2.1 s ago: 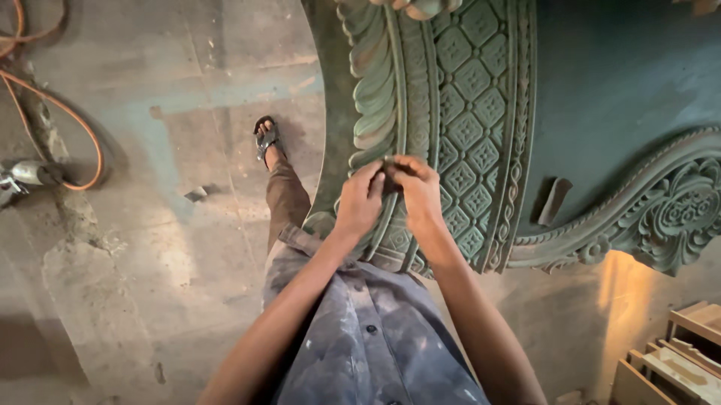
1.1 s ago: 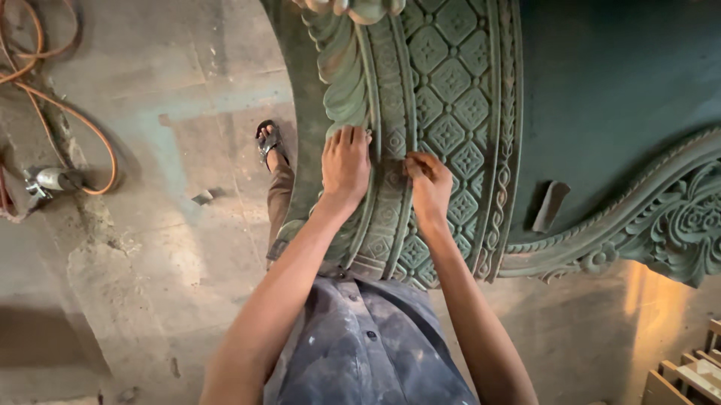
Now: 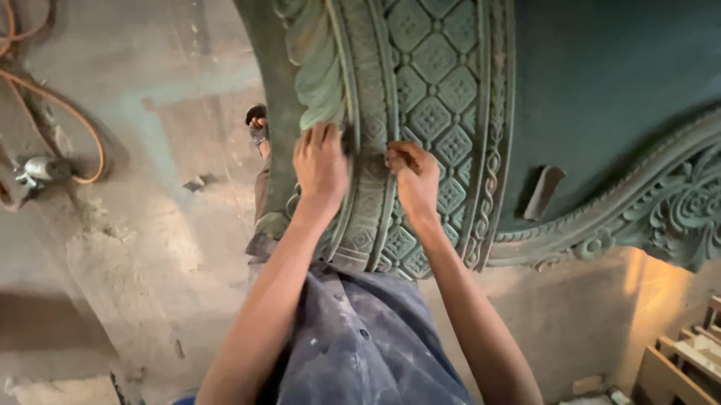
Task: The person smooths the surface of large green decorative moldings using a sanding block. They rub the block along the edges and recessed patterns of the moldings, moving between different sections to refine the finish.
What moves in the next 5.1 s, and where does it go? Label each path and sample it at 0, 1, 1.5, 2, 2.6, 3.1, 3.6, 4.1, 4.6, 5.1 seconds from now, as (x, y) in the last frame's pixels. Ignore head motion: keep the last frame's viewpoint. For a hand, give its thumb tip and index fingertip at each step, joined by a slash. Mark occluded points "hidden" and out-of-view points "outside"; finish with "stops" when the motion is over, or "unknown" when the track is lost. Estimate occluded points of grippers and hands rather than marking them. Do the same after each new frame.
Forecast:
small grey-green sandpaper piece: hidden hidden hidden hidden (348, 113) (324, 133) (314, 146) (314, 180) (312, 181) (287, 180)
small dark folded sandpaper piece: (394, 158) (402, 154) (402, 153) (403, 153) (400, 150) (401, 150) (401, 153) (343, 185) (336, 186) hidden
left hand: (336, 132)/(338, 124) (296, 145)/(301, 135) (329, 123)/(331, 117) (334, 137)/(339, 127) (345, 117)/(342, 107) (317, 147)/(325, 137) (315, 154)/(309, 153) (330, 180)/(325, 170) (324, 180)/(322, 172) (299, 171)/(301, 172)
right hand: (393, 153)/(388, 144) (400, 150)/(398, 142) (400, 153)/(397, 142) (399, 144)/(404, 146) (394, 140)/(403, 145) (391, 138)/(403, 143) (387, 146)/(396, 148) (343, 187)/(338, 176) (338, 190)/(333, 176) (345, 176)/(333, 156)

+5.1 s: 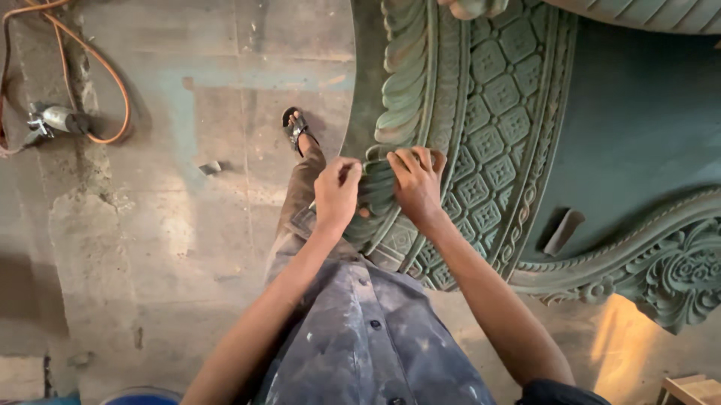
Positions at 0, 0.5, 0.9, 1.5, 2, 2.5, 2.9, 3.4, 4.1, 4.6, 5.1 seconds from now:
small grey-green sandpaper piece: (344, 174) (330, 181) (330, 179) (335, 179) (333, 175) (332, 178) (337, 172) (339, 169) (337, 173) (335, 170) (338, 166)
left hand: (356, 168)/(356, 169) (339, 173)/(339, 173) (341, 169)/(340, 168) (344, 166)/(342, 165) (345, 164)/(344, 164) (343, 164)/(342, 164) (348, 164)/(350, 166) (349, 158)/(349, 159) (346, 159)/(346, 159) (345, 155)/(347, 157) (347, 152)/(348, 154)
right hand: (398, 178)/(390, 157) (393, 172)/(384, 156) (389, 169)/(374, 156) (397, 159)/(388, 142) (390, 167)/(383, 150) (393, 158)/(387, 145) (386, 162)/(376, 146) (384, 162)/(374, 149) (392, 165)/(379, 154) (389, 160)/(376, 152) (377, 174)/(363, 158)

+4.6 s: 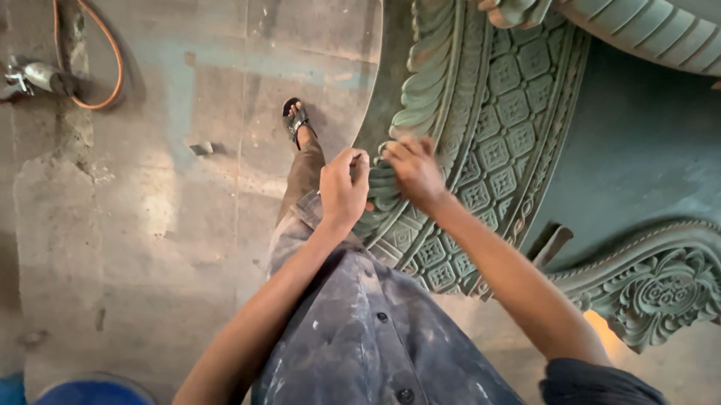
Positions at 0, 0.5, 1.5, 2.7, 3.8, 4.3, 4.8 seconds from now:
small grey-green sandpaper piece: (354, 170) (357, 166) (370, 164) (380, 137) hidden (363, 142) (387, 111)
left hand: (365, 155)/(367, 157) (368, 153)/(368, 154) (386, 163)/(373, 165) (388, 144)/(374, 136) (386, 139)/(375, 139) (371, 150)/(355, 137) (386, 122)/(374, 114)
right hand: (405, 161)/(393, 152) (394, 175)/(380, 158) (386, 171)/(384, 163) (432, 181)/(430, 176) (414, 169)/(425, 169) stops

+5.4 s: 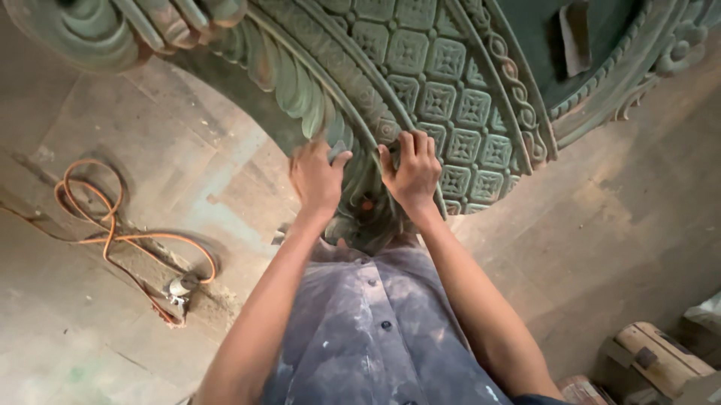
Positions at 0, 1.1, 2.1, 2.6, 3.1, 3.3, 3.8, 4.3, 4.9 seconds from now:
left hand: (350, 152)/(325, 144) (349, 147)/(317, 125) (348, 141)/(339, 139) (341, 157)/(335, 151) (330, 165)/(331, 152) (334, 158)/(332, 151) (333, 162)/(320, 150) (337, 155)/(322, 150) (334, 153)/(320, 148)

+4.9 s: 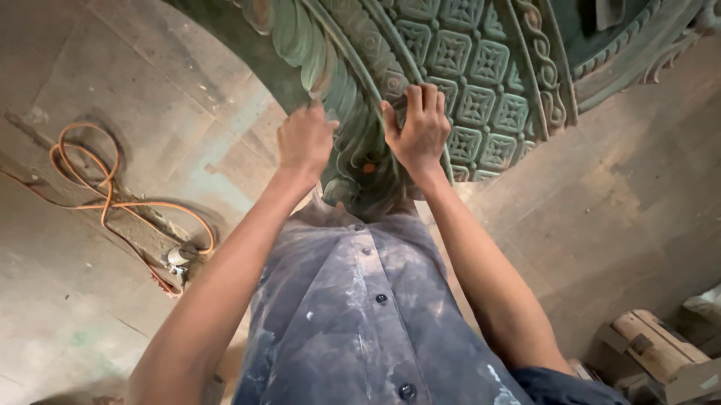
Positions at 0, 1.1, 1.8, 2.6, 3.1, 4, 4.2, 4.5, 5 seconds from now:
small grey-green sandpaper piece: (331, 116) hidden (339, 103) (350, 82) hidden hidden hidden hidden hidden
left hand: (336, 122)/(322, 116) (344, 115)/(332, 115) (342, 115)/(331, 110) (357, 88)/(340, 87) (359, 79)/(345, 75) (355, 81)/(350, 86) (354, 93)/(348, 99) (353, 81)/(346, 89) (332, 42)/(324, 47)

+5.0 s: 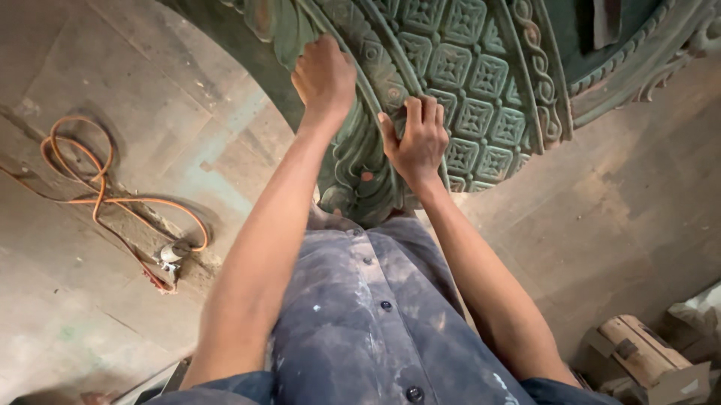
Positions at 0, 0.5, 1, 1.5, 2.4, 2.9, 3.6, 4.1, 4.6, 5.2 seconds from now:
small grey-green sandpaper piece: hidden hidden hidden hidden hidden hidden hidden hidden (367, 85) (344, 127)
small dark folded sandpaper piece: (398, 119) (395, 117) (398, 116) (400, 112) (402, 118) (407, 113) (406, 113) (405, 112) (408, 107) (411, 102)
left hand: (340, 52)/(332, 56) (334, 56)/(327, 64) (305, 24)/(299, 24) (323, 50)/(314, 56) (368, 105)/(362, 101) (350, 143)/(350, 134) (350, 146)/(349, 140) (343, 146)/(340, 139) (373, 101)/(362, 97) (355, 130)/(317, 85)
right hand: (382, 112)/(406, 103) (380, 111)/(404, 102) (380, 112)/(404, 103) (384, 108)/(408, 99) (389, 108)/(413, 99) (391, 106)/(415, 97) (389, 106)/(413, 97) (389, 106)/(414, 96) (393, 101)/(417, 93) (393, 97)/(418, 90)

